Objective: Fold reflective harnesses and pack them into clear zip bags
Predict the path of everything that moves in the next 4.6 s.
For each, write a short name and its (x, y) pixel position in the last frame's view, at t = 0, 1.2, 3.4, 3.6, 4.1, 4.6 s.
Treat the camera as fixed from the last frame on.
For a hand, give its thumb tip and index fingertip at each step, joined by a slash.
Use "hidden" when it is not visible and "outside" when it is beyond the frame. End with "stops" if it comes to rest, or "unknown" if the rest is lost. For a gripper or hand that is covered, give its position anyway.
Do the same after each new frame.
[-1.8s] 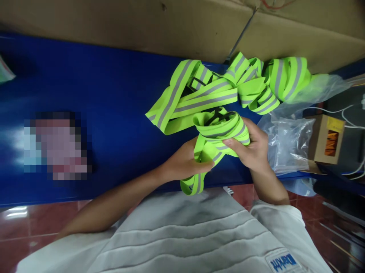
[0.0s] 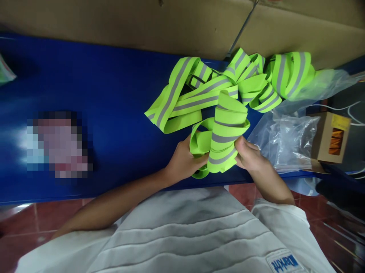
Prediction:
neon green reflective harness: (224, 138) (219, 137) (213, 137) (213, 136) (214, 139) (215, 139)
left hand: (216, 156)/(211, 141) (206, 146)/(206, 140) (201, 123)/(202, 124) (202, 124)/(201, 125) (200, 124)/(197, 128) (197, 124)/(198, 127)
right hand: (235, 135)/(207, 125) (229, 140)/(217, 120) unknown

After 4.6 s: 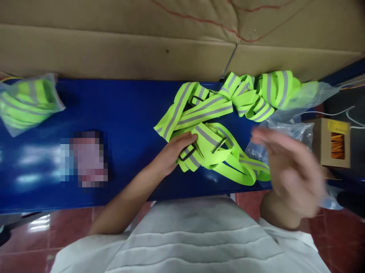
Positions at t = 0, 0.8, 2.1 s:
neon green reflective harness: (213, 147) (214, 166) (212, 165)
left hand: (197, 135)/(199, 138) (201, 183)/(209, 153) (201, 159)/(201, 141)

